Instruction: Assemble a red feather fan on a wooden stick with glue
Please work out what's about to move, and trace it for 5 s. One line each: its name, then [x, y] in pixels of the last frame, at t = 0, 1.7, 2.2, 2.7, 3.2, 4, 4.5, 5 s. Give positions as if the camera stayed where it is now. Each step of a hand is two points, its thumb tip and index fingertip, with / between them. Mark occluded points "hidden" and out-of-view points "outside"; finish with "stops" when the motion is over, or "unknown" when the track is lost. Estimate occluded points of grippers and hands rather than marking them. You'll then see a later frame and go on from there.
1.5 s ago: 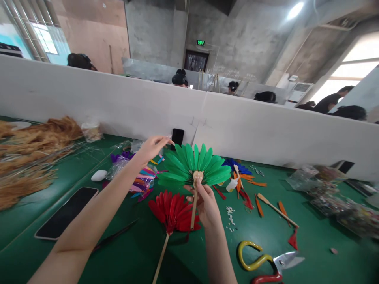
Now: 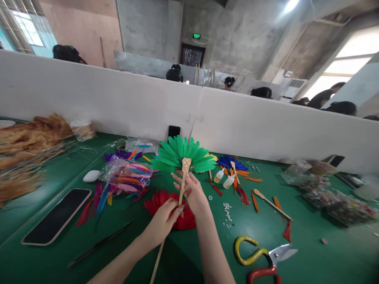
green feather fan: [185, 159] [173, 155] stops
red feather fan: [166, 207] [166, 207] [166, 207] [166, 207] [170, 216] [176, 208] [184, 196] [169, 206]
left hand: [182, 207]/[181, 216] [172, 173]/[170, 172] [169, 173]/[168, 174] [149, 237]/[141, 244] [159, 258]/[158, 264] [162, 251]/[160, 256] [174, 250]/[176, 255] [168, 255]/[164, 269]
right hand: [185, 175]/[182, 171] [180, 214]/[172, 211] [183, 215]/[174, 211] [185, 251]/[181, 245] [179, 259]/[177, 262] [173, 258]/[167, 251] [175, 232]/[166, 236] [177, 245]/[170, 249]

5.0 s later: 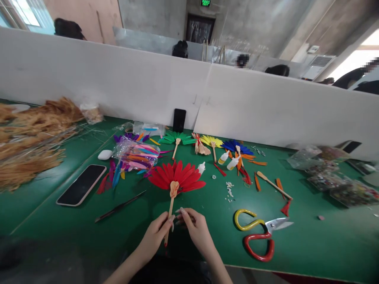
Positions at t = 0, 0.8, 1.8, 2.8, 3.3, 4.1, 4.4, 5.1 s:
red feather fan: [175, 181] [179, 197] stops
small glue bottle with yellow label: [201, 168] [201, 168] [201, 168] [201, 168] [200, 169] [186, 184] [183, 185] [176, 181]
left hand: [175, 216]/[172, 227] [168, 229]/[167, 216] [156, 201]/[155, 209] [167, 195]/[165, 200] [188, 172]/[185, 182] [180, 171]/[182, 190] [178, 168]/[181, 186] [182, 181]/[179, 180]
right hand: [182, 210]/[176, 213] [192, 219]/[186, 225] [231, 182]/[233, 188] [222, 168]/[218, 172] [212, 160]/[204, 162] [196, 170]/[190, 178] [196, 170]/[192, 179] [201, 170]/[199, 171]

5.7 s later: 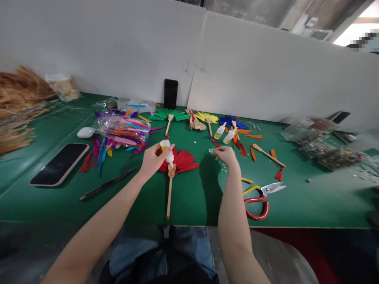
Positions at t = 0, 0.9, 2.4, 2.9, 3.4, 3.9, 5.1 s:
small glue bottle with yellow label: [167, 150] [167, 151] [172, 156] stops
left hand: [172, 148]/[171, 149] [172, 151]/[170, 151] [178, 159]/[181, 147] [180, 166]/[181, 147] stops
right hand: [214, 151]/[213, 154] [170, 164]/[169, 148] [171, 164]/[168, 152] [168, 164]/[166, 151] [170, 163]/[166, 151] [171, 163]/[167, 152] [174, 164]/[167, 152]

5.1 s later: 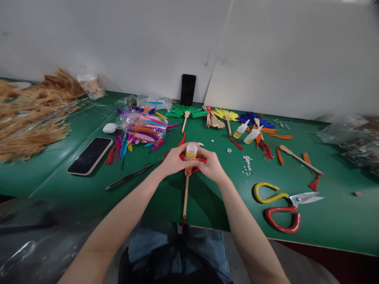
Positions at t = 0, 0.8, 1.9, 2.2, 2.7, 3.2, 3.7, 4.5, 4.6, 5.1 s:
small glue bottle with yellow label: [191, 152] [191, 153] [191, 152] [191, 153] [190, 153] [189, 153] [190, 152] [190, 153] [190, 152] [181, 150]
left hand: [200, 164]/[200, 145] [199, 164]/[199, 146] [199, 164]/[199, 145] [199, 165]/[200, 145] [198, 166]/[201, 147] [197, 165]/[199, 148] [198, 164]/[199, 146] [199, 160]/[202, 145] [198, 158]/[202, 145] [190, 150]/[189, 144]
right hand: [192, 162]/[185, 149] [191, 161]/[185, 152] [192, 161]/[186, 150] [194, 161]/[188, 152] [190, 162]/[185, 153] [186, 162]/[183, 152] [192, 162]/[186, 154] [192, 160]/[187, 153] [190, 159]/[187, 151] [191, 192]/[187, 181]

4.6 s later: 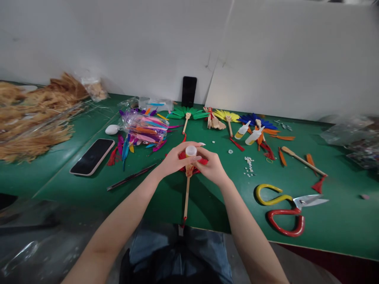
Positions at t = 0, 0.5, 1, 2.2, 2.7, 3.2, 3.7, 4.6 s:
small glue bottle with yellow label: [191, 153] [182, 150] [184, 153] stops
left hand: [199, 159]/[203, 146] [191, 151]/[190, 145] [194, 158]/[191, 151] [197, 161]/[193, 155] [197, 160]/[192, 154] stops
right hand: [191, 160]/[188, 152] [192, 192]/[188, 182] [175, 216]/[173, 191] stops

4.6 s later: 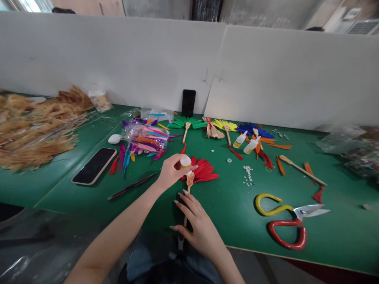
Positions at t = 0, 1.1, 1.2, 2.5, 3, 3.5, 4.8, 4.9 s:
small glue bottle with yellow label: [186, 163] [186, 163] [186, 163] [188, 166] [186, 165] [186, 166] [189, 161] [195, 163]
left hand: [196, 168]/[191, 164] [195, 167]/[190, 163] [195, 167]/[190, 163] [197, 171]/[193, 166] [195, 171]/[192, 165] [196, 171]/[191, 166] [184, 153]/[188, 163] [187, 153]/[192, 164]

